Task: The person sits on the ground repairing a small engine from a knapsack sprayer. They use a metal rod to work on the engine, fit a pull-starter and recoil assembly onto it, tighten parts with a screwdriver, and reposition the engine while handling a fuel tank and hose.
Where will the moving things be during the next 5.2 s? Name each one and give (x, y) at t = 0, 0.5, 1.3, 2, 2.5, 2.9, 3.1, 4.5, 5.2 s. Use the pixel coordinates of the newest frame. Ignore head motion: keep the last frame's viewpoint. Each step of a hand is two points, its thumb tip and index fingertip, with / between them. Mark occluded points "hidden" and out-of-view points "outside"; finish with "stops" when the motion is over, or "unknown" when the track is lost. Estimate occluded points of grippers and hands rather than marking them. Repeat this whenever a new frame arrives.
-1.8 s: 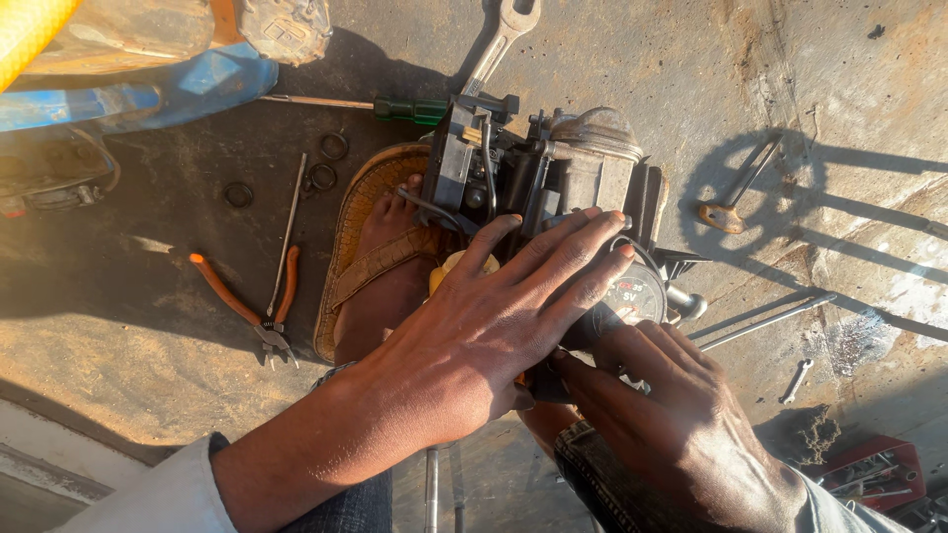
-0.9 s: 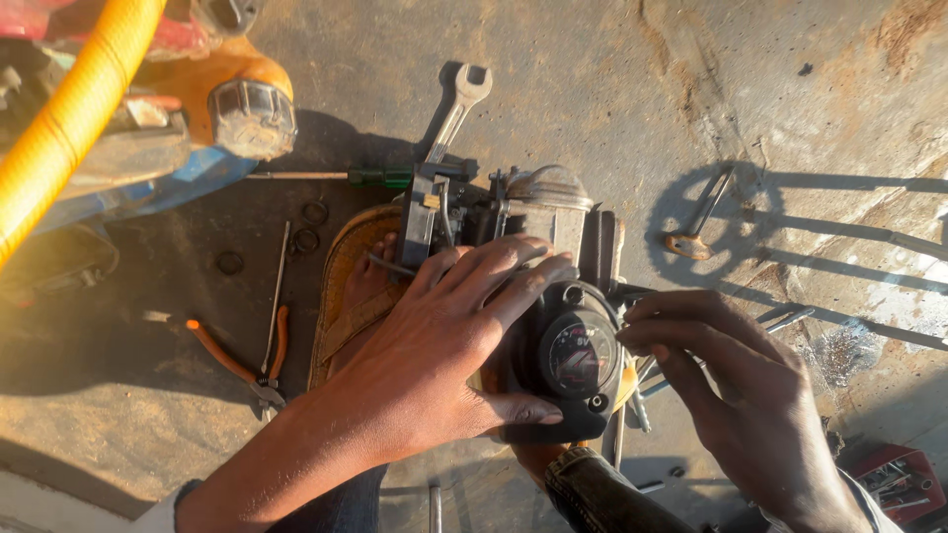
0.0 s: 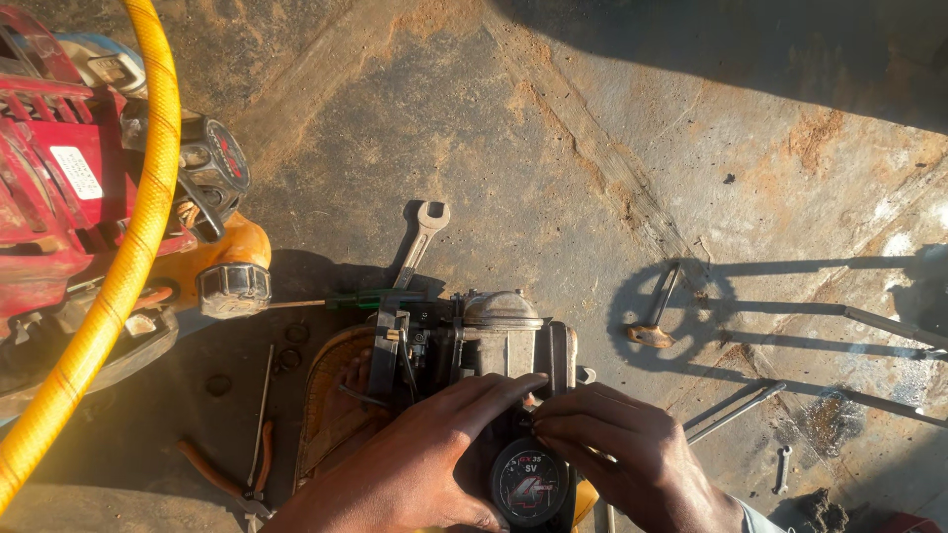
T-handle driver with orange grip: (652, 324) (652, 324) (652, 324) (652, 335) (692, 365) (628, 463) (637, 450) (645, 454) (628, 463)
left hand: (503, 526)/(532, 379) (526, 424)/(547, 358) (525, 406)/(527, 365) (506, 428)/(512, 424) (511, 434)/(525, 419) (521, 440)/(531, 431) (520, 438)/(537, 432) (554, 464)/(587, 452) (563, 459)/(579, 451)
right hand: (556, 450)/(548, 428) (538, 439)/(526, 419) (520, 410)/(523, 389) (667, 364)/(685, 355) (677, 385)/(679, 357) (627, 487)/(627, 443) (628, 470)/(630, 422) (663, 476)/(664, 434) (647, 450)/(658, 421)

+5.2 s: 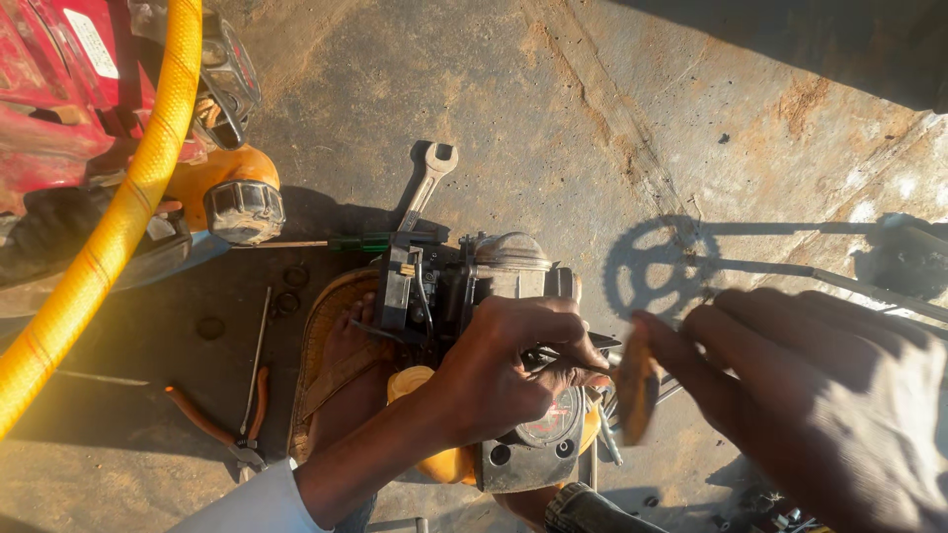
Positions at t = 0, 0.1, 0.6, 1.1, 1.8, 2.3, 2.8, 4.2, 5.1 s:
T-handle driver with orange grip: (633, 381) (627, 374) (626, 380) (578, 370) (591, 380) (624, 378) (615, 376) (614, 388) (613, 409)
left hand: (577, 372)/(594, 362) (572, 377)/(603, 367) (570, 371)/(585, 368) (533, 372)/(555, 349) (548, 369)/(563, 357) (553, 369)/(585, 353) (554, 367)/(590, 358) (519, 472)/(548, 360) (520, 470)/(547, 361)
right hand: (661, 356)/(668, 333) (664, 359)/(641, 293) (672, 353)/(678, 325) (888, 262)/outside (614, 419)/(602, 349) (612, 397)/(587, 335) (604, 376)/(577, 312) (627, 420)/(601, 331) (617, 445)/(594, 345)

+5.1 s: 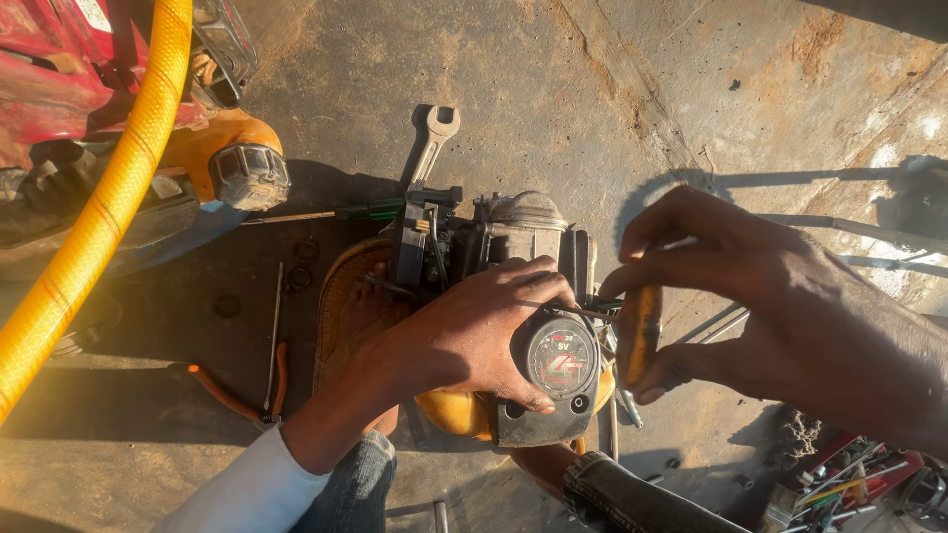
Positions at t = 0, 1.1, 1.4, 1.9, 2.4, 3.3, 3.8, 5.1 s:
T-handle driver with orange grip: (634, 329) (632, 335) (614, 353) (644, 343) (605, 340) (601, 316) hidden (642, 327)
left hand: (542, 417)/(564, 310) (544, 423)/(567, 318) (541, 430)/(568, 323) (542, 431)/(567, 328) (543, 426)/(568, 309) (527, 434)/(554, 301) (529, 436)/(549, 307) (536, 422)/(565, 303)
right hand: (640, 374)/(612, 277) (641, 392)/(594, 279) (623, 380)/(602, 288) (660, 410)/(585, 310) (607, 365)/(626, 322) (549, 328)/(540, 305) (654, 375)/(610, 351) (575, 339)/(591, 287)

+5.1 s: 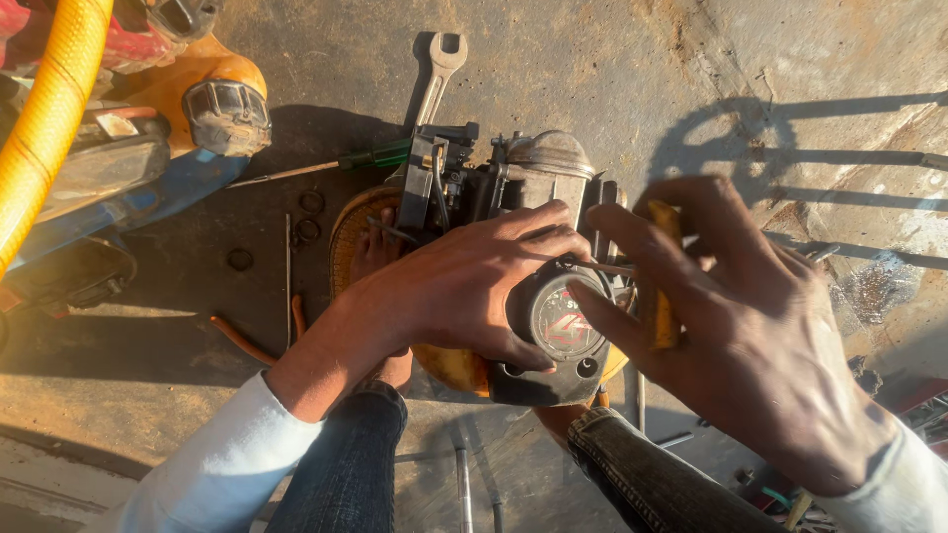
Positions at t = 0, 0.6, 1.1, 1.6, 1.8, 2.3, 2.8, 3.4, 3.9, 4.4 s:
T-handle driver with orange grip: (659, 277) (682, 279) (644, 392) (617, 364) (569, 381) (617, 423) (636, 429) (626, 433) (627, 429) (617, 426)
left hand: (542, 378)/(581, 252) (524, 401)/(597, 238) (503, 414)/(598, 242) (511, 414)/(590, 250) (510, 418)/(589, 253) (549, 395)/(577, 341) (580, 415)/(579, 403) (571, 426)/(586, 393) (538, 420)/(588, 408) (558, 429)/(588, 400)
right hand: (582, 290)/(601, 231) (653, 278)/(730, 224) (667, 389)/(666, 343) (612, 374)/(620, 322) (585, 421)/(585, 377) (616, 499)/(567, 423) (683, 377)/(649, 329) (666, 457)/(652, 373) (668, 484)/(643, 417) (657, 495)/(625, 449)

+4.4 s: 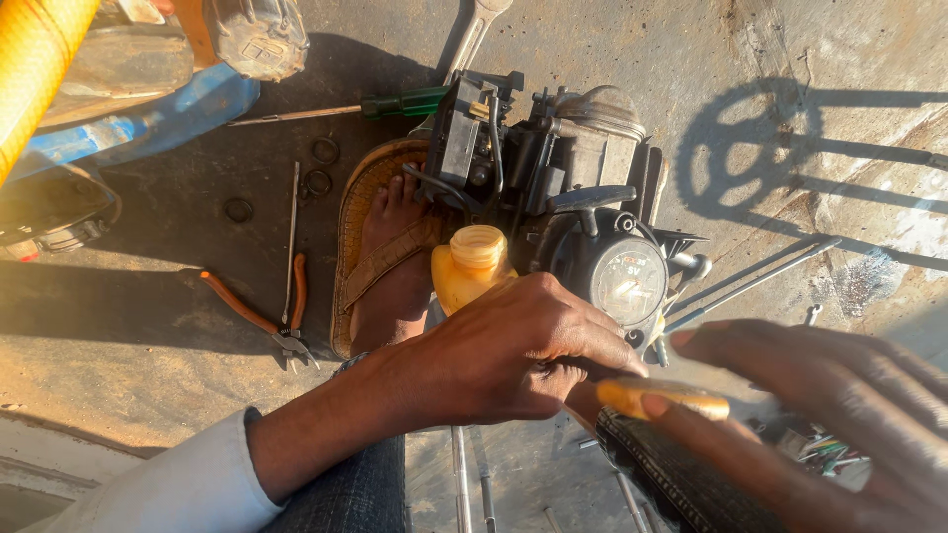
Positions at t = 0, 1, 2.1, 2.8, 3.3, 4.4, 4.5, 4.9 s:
T-handle driver with orange grip: (659, 398) (622, 349) (613, 368) (583, 366) (612, 425) (774, 413) (800, 431) (790, 351)
left hand: (595, 400)/(628, 371) (574, 379)/(625, 362) (560, 391)/(597, 237) (530, 389)/(576, 245) (539, 398)/(580, 237) (558, 399)/(593, 241) (555, 399)/(589, 242) (549, 404)/(587, 244)
right hand: (697, 469)/(670, 421) (662, 446)/(613, 347) (674, 514)/(584, 374) (622, 407)/(606, 373) (602, 422)/(608, 367) (738, 445)/(741, 380) (760, 429)/(756, 377) (786, 373)/(773, 314)

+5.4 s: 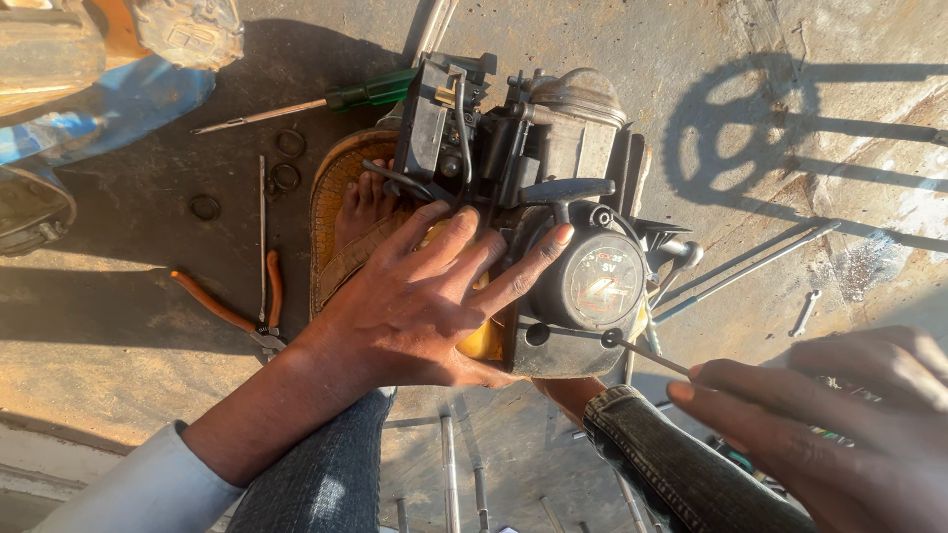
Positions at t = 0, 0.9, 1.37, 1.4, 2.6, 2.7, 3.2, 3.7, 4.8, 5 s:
T-handle driver with orange grip: (667, 364) (695, 412) (691, 396) (691, 379) (685, 406) (687, 376) (715, 404) (719, 409) (714, 405) (704, 390)
left hand: (527, 405)/(557, 235) (610, 417)/(653, 329) (677, 391)/(673, 378) (677, 392)/(673, 378) (636, 404)/(688, 366) (641, 400)/(695, 368) (630, 398)/(652, 374) (656, 397)/(661, 378) (657, 380)/(675, 384) (646, 382)/(668, 382)
right hand: (733, 429)/(677, 381) (708, 441)/(693, 345) (707, 425)/(719, 391) (708, 417)/(727, 398) (733, 446)/(701, 384) (715, 426)/(722, 392) (739, 480)/(722, 387) (764, 417)/(748, 370) (728, 420)/(714, 331) (717, 418)/(721, 328)

